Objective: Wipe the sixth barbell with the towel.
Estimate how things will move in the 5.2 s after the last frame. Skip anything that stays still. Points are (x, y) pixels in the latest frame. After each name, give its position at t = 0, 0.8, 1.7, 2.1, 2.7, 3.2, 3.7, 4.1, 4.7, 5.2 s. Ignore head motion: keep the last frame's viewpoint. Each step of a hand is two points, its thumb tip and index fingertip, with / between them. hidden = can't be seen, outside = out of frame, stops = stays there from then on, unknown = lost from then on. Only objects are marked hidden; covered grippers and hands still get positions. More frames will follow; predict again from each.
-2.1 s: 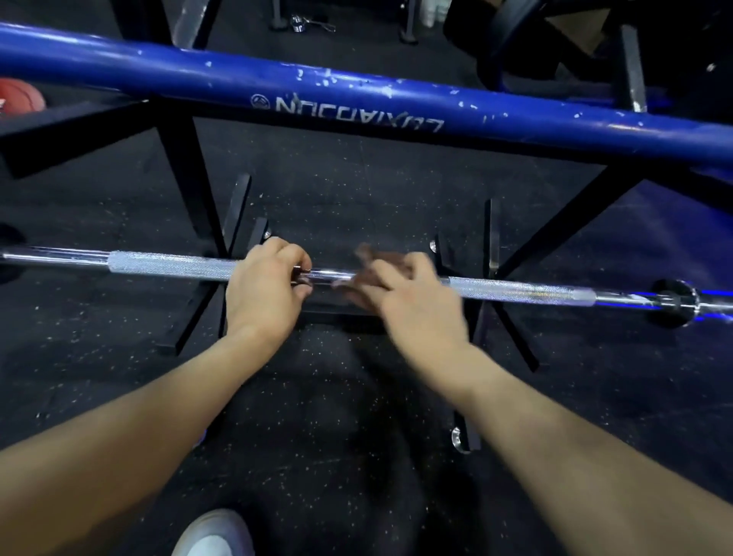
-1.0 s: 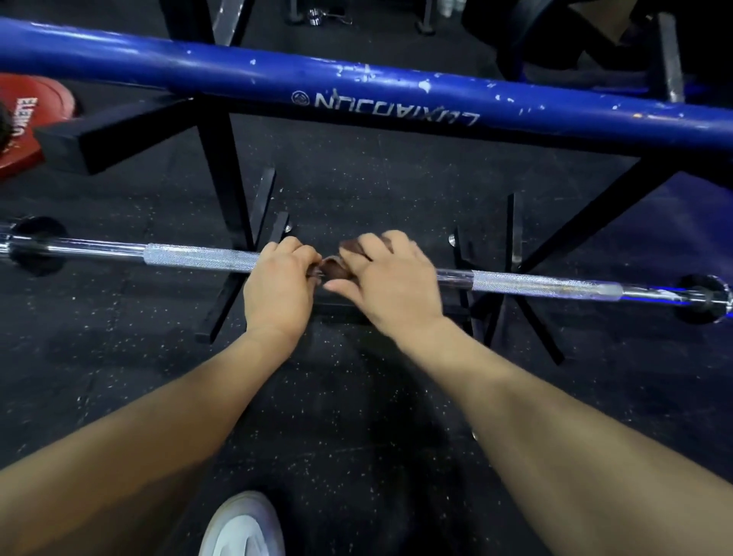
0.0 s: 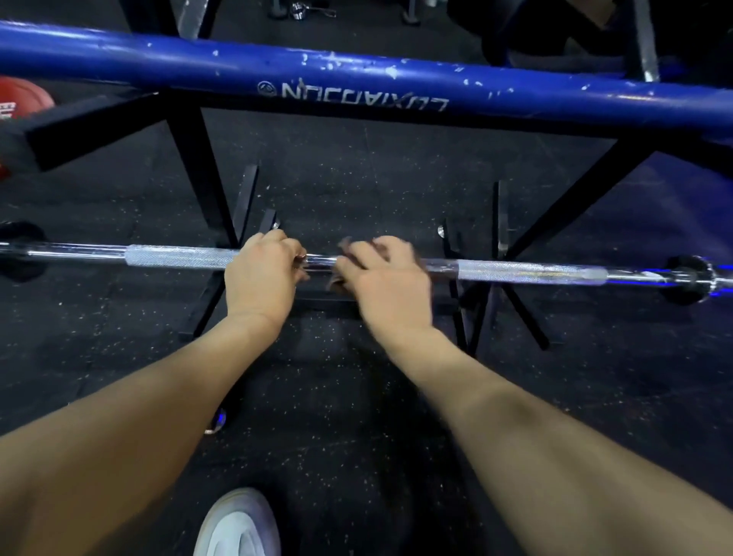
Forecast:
brown towel: (353, 266) (475, 271) (478, 279) (507, 277) (521, 281) (550, 275) (563, 275) (600, 284) (607, 285) (581, 289)
left hand: (301, 266)/(296, 246) (373, 270)/(359, 244) (456, 269)/(450, 263) (458, 261)/(449, 258) (463, 266)/(448, 264) (465, 269)/(448, 263) (463, 269)/(448, 267) (464, 269)/(446, 262) (535, 272)/(518, 259) (545, 296)/(540, 252)
right hand: (364, 271)/(352, 270) (483, 273)/(464, 251) (482, 268)/(468, 251) (504, 272)/(493, 254) (529, 271)/(508, 255) (553, 275)/(542, 267) (569, 262)/(559, 256) (622, 269)/(615, 257) (627, 269)/(619, 251) (597, 269)/(596, 270)

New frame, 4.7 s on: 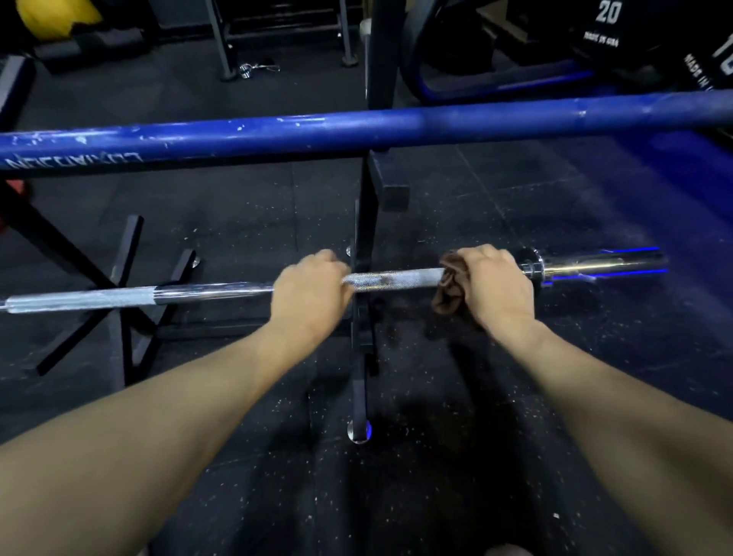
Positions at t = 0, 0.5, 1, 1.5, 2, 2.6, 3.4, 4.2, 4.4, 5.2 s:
brown towel: (451, 284) (426, 291) (448, 292) (456, 282) (448, 278) (436, 265) (427, 289) (401, 279) (468, 285) (478, 272)
left hand: (352, 280)/(346, 269) (383, 301)/(378, 261) (375, 298)/(379, 259) (372, 298)/(378, 258) (370, 298)/(376, 259) (369, 299)/(376, 259) (369, 300)/(377, 259) (371, 298)/(378, 258) (370, 298)/(378, 257) (372, 313)/(381, 283)
right hand: (462, 267)/(458, 250) (431, 270)/(442, 271) (456, 273)/(463, 273) (458, 262)/(471, 268) (448, 250)/(465, 255) (430, 255)/(441, 247) (426, 247)/(429, 248) (403, 269)/(420, 266) (464, 261)/(475, 264) (500, 265)/(488, 247)

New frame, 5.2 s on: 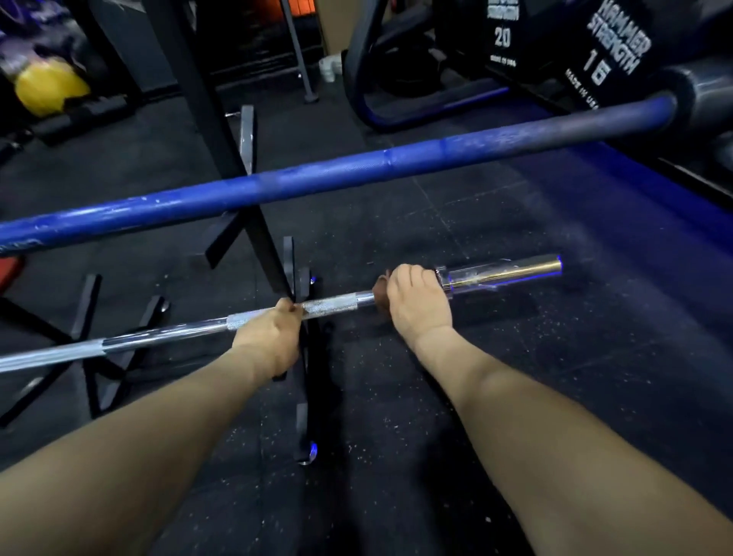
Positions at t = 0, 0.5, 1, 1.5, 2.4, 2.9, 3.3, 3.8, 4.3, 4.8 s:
brown towel: (384, 293) (398, 306) (395, 303) (397, 294) (363, 290) (415, 311) (406, 271) (414, 284) (431, 267) (492, 253)
left hand: (287, 342)/(299, 312) (330, 319)/(338, 280) (334, 309)/(336, 284) (328, 319)/(336, 285) (317, 313)/(325, 302) (318, 305)/(321, 301) (319, 314)/(325, 297) (312, 321)/(323, 308) (384, 290)/(387, 274) (420, 285)/(410, 260)
right hand: (398, 285)/(394, 268) (416, 318)/(418, 296) (412, 337)/(409, 310) (413, 289)/(419, 280) (362, 273)/(367, 251) (439, 315)/(436, 303) (412, 287)/(418, 259) (443, 291)/(417, 268) (424, 280)/(427, 253) (488, 235)/(500, 226)

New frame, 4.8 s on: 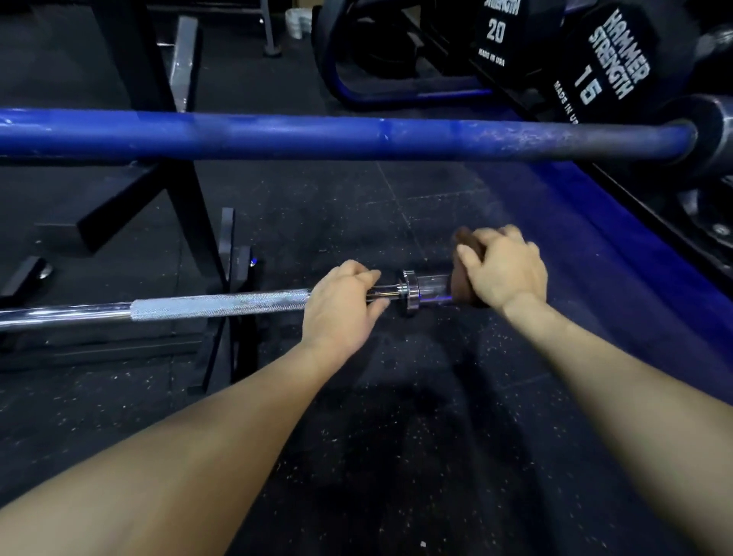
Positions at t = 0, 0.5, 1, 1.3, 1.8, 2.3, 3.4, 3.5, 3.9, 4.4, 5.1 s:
brown towel: (465, 264) (474, 269) (499, 269) (437, 267) (445, 268) (444, 266) (437, 268) (488, 266) (436, 272) (446, 268) (444, 271)
left hand: (386, 290)/(376, 259) (417, 299)/(402, 255) (417, 297)/(404, 253) (418, 298)/(405, 255) (417, 297)/(404, 254) (417, 291)/(402, 259) (419, 301)/(411, 258) (420, 296)/(407, 258) (418, 288)/(402, 263) (415, 286)/(401, 253) (413, 292)/(395, 264)
right hand: (465, 243)/(476, 235) (474, 266)/(475, 262) (506, 268)/(506, 263) (436, 271)/(436, 260) (444, 277)/(444, 261) (444, 277)/(441, 261) (441, 281)/(435, 255) (487, 273)/(483, 255) (429, 294)/(428, 267) (421, 303)/(423, 274) (421, 311)/(426, 276)

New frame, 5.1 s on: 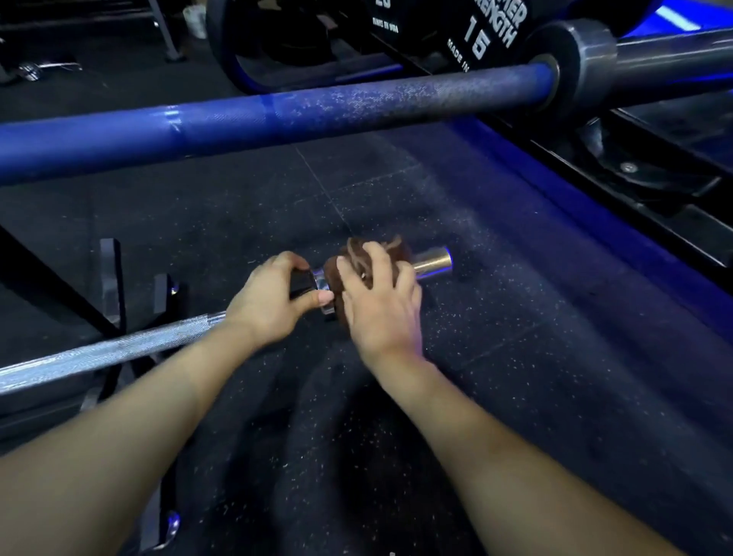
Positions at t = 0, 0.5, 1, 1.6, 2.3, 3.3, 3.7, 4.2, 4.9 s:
brown towel: (360, 264) (367, 262) (400, 256) (419, 256) (355, 266) (411, 255) (443, 251) (446, 247) (402, 300)
left hand: (327, 293)/(306, 265) (338, 307)/(325, 253) (326, 282)/(309, 256) (334, 313)/(315, 252) (326, 287)/(317, 256) (335, 301)/(315, 258) (325, 288)/(312, 256) (333, 317)/(318, 262) (335, 313)/(319, 257)
right hand: (344, 310)/(341, 272) (351, 299)/(348, 266) (374, 292)/(373, 257) (402, 283)/(408, 244) (326, 301)/(336, 269) (378, 276)/(392, 245) (436, 263)/(443, 229) (426, 251)/(470, 228) (388, 279)/(416, 274)

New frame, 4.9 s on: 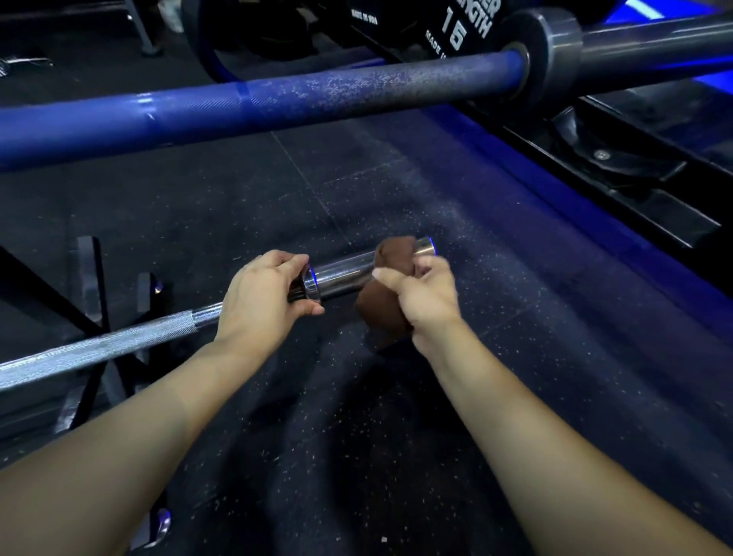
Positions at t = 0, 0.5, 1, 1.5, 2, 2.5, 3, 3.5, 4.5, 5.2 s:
brown towel: (387, 289) (379, 241) (450, 249) (438, 270) (434, 280) (359, 320) (300, 334) (305, 328) (318, 328) (315, 345)
left hand: (321, 304)/(303, 249) (321, 304)/(302, 247) (321, 304)/(302, 248) (323, 301)/(303, 247) (323, 300)/(301, 247) (268, 293)/(260, 254) (250, 293)/(260, 254) (284, 281)/(315, 256) (315, 276)/(298, 250) (307, 278)/(302, 249)
right hand: (373, 269)/(400, 263) (376, 248)/(379, 216) (446, 248)/(479, 212) (435, 277)/(454, 240) (441, 289)/(453, 256) (351, 319)/(359, 279) (301, 307)/(312, 283) (305, 302)/(328, 287) (314, 302)/(331, 284) (311, 322)/(325, 314)

